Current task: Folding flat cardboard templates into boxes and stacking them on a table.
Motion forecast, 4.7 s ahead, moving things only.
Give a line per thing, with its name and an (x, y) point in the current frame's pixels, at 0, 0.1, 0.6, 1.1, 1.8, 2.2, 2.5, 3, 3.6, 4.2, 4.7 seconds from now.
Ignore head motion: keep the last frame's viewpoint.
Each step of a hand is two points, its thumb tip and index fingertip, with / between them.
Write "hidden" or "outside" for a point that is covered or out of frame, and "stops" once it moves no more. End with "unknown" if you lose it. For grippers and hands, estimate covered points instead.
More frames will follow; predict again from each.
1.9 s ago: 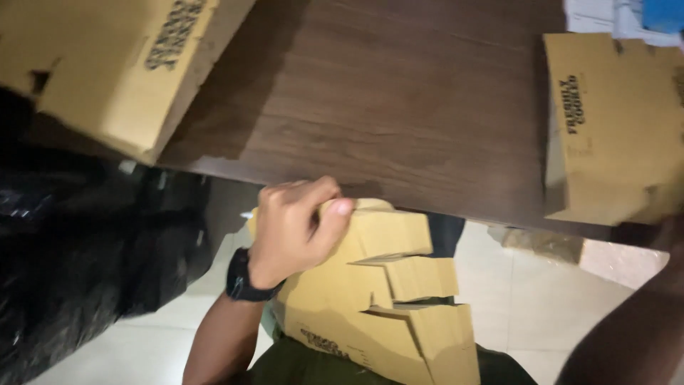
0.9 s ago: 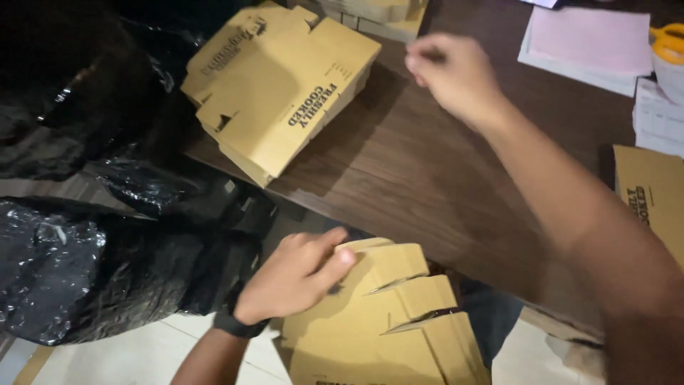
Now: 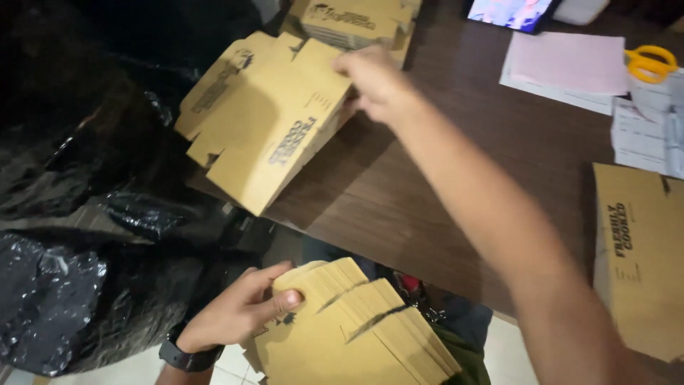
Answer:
bundle of flat cardboard box templates: (347, 332) (347, 330) (381, 262) (421, 253) (454, 229) (467, 227) (480, 204) (490, 213) (491, 218) (468, 260) (434, 361)
flat printed cardboard template: (265, 115) (268, 118) (496, 59) (434, 255) hidden hidden hidden hidden hidden hidden hidden
left hand: (303, 297)/(282, 304) (308, 292)/(283, 301) (311, 197)/(320, 180) (404, 159)/(394, 165) (523, 250)/(592, 219) (460, 246)/(505, 183) (421, 221)/(382, 148) (407, 211)/(381, 145) (413, 210)/(411, 170) (400, 212)/(369, 212) (358, 271)/(368, 287)
right hand: (331, 68)/(327, 68) (332, 69)/(331, 79) (499, 70)/(503, 59) (501, 205)/(498, 190) (531, 266)/(580, 242) (527, 262)/(577, 247) (521, 258)/(625, 209) (558, 257)/(649, 222) (565, 256)/(624, 222) (527, 247)/(524, 213) (456, 322)/(416, 296)

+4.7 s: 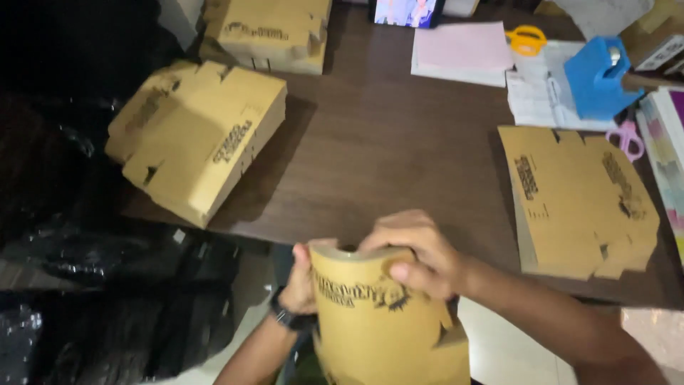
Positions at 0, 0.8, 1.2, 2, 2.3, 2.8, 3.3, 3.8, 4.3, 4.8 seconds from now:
bundle of flat cardboard box templates: (385, 315) (354, 346) (359, 332) (354, 336) (361, 339) (351, 333) (339, 325) (342, 329) (341, 325) (344, 319)
left hand: (306, 254)/(323, 271) (341, 251)/(333, 233) (335, 260)/(317, 286) (326, 253)/(320, 246) (344, 258)/(327, 280) (291, 260)/(304, 285) (278, 266)/(298, 283) (281, 269)/(299, 286) (284, 265)/(296, 285) (283, 259)/(296, 282)
right hand: (384, 264)/(355, 257) (349, 270)/(349, 268) (342, 278)/(342, 276) (343, 275)/(344, 272) (349, 277)/(363, 276) (398, 309)/(360, 264) (374, 306)/(347, 271) (378, 302)/(352, 272) (383, 293)/(368, 272) (381, 280)/(372, 270)

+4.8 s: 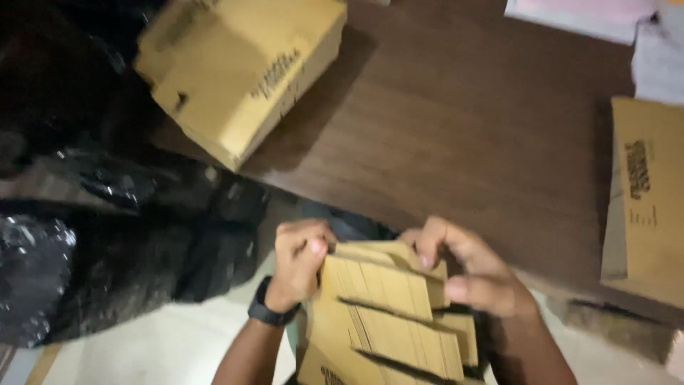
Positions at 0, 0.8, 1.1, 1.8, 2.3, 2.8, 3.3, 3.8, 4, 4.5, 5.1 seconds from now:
bundle of flat cardboard box templates: (383, 319) (383, 322) (383, 323) (387, 325) (389, 324) (391, 323) (395, 323) (395, 323) (398, 323) (414, 320) (424, 320)
left hand: (320, 234)/(329, 257) (322, 241)/(330, 260) (323, 239)/(332, 258) (324, 241)/(331, 260) (329, 244)/(362, 238) (332, 242)/(362, 238) (338, 244)/(366, 240) (338, 245)/(366, 239) (341, 247)/(371, 237) (369, 249)/(397, 237) (369, 243)/(407, 238)
right hand: (440, 287)/(428, 269) (427, 308)/(433, 268) (427, 308)/(434, 268) (436, 288)/(426, 247) (431, 307)/(443, 275) (434, 299)/(446, 273) (428, 310)/(438, 271) (435, 302)/(442, 271) (437, 285)/(428, 277) (450, 309)/(468, 284) (461, 316)/(477, 293)

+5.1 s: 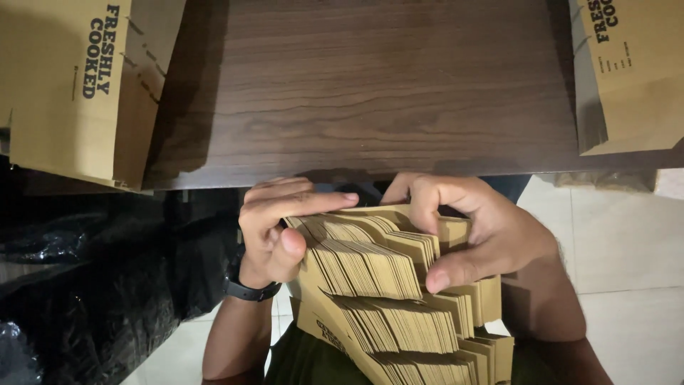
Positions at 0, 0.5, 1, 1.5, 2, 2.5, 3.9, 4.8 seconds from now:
bundle of flat cardboard box templates: (390, 297) (390, 294) (392, 296) (395, 299) (399, 302) (377, 318) (368, 334) (390, 319)
left hand: (293, 241)/(352, 201) (303, 235)/(355, 195) (302, 241)/(354, 197) (304, 250)/(355, 204) (303, 264)/(350, 211) (276, 292)/(320, 228) (262, 320)/(303, 245) (302, 278)/(345, 213)
right hand: (428, 280)/(443, 241) (429, 259)/(428, 247) (419, 281)/(431, 238) (425, 284)/(434, 240) (428, 260)/(426, 211) (405, 299)/(393, 248) (388, 307)/(377, 262) (431, 314)/(402, 249)

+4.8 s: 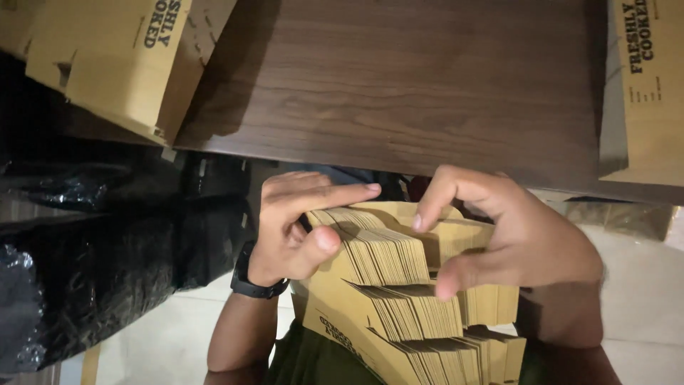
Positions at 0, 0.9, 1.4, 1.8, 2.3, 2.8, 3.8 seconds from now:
bundle of flat cardboard box templates: (404, 294) (409, 300) (405, 302) (398, 303) (398, 302) (402, 304) (394, 304)
left hand: (332, 237)/(373, 193) (341, 245)/(383, 195) (349, 262)/(382, 199) (333, 267)/(375, 204) (333, 265)/(375, 205) (335, 264)/(376, 205) (331, 268)/(372, 206)
right hand: (443, 296)/(423, 234) (430, 261)/(419, 241) (416, 285)/(436, 245) (415, 286)/(430, 245) (417, 276)/(431, 242) (421, 263)/(417, 239) (411, 284)/(421, 246)

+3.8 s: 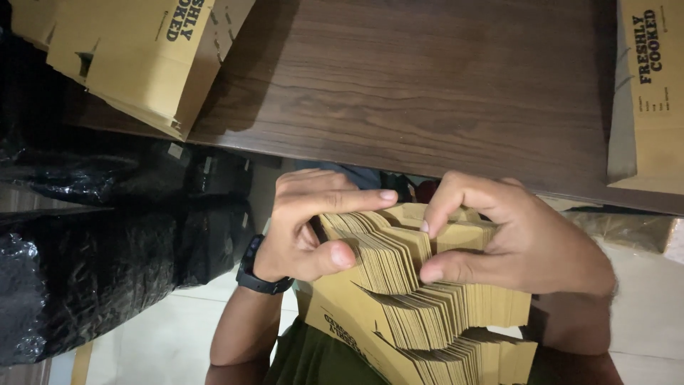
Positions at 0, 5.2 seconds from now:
stack of flat cardboard box templates: (652, 96) outside
left hand: (349, 258)/(388, 200) outside
right hand: (424, 280)/(435, 242) outside

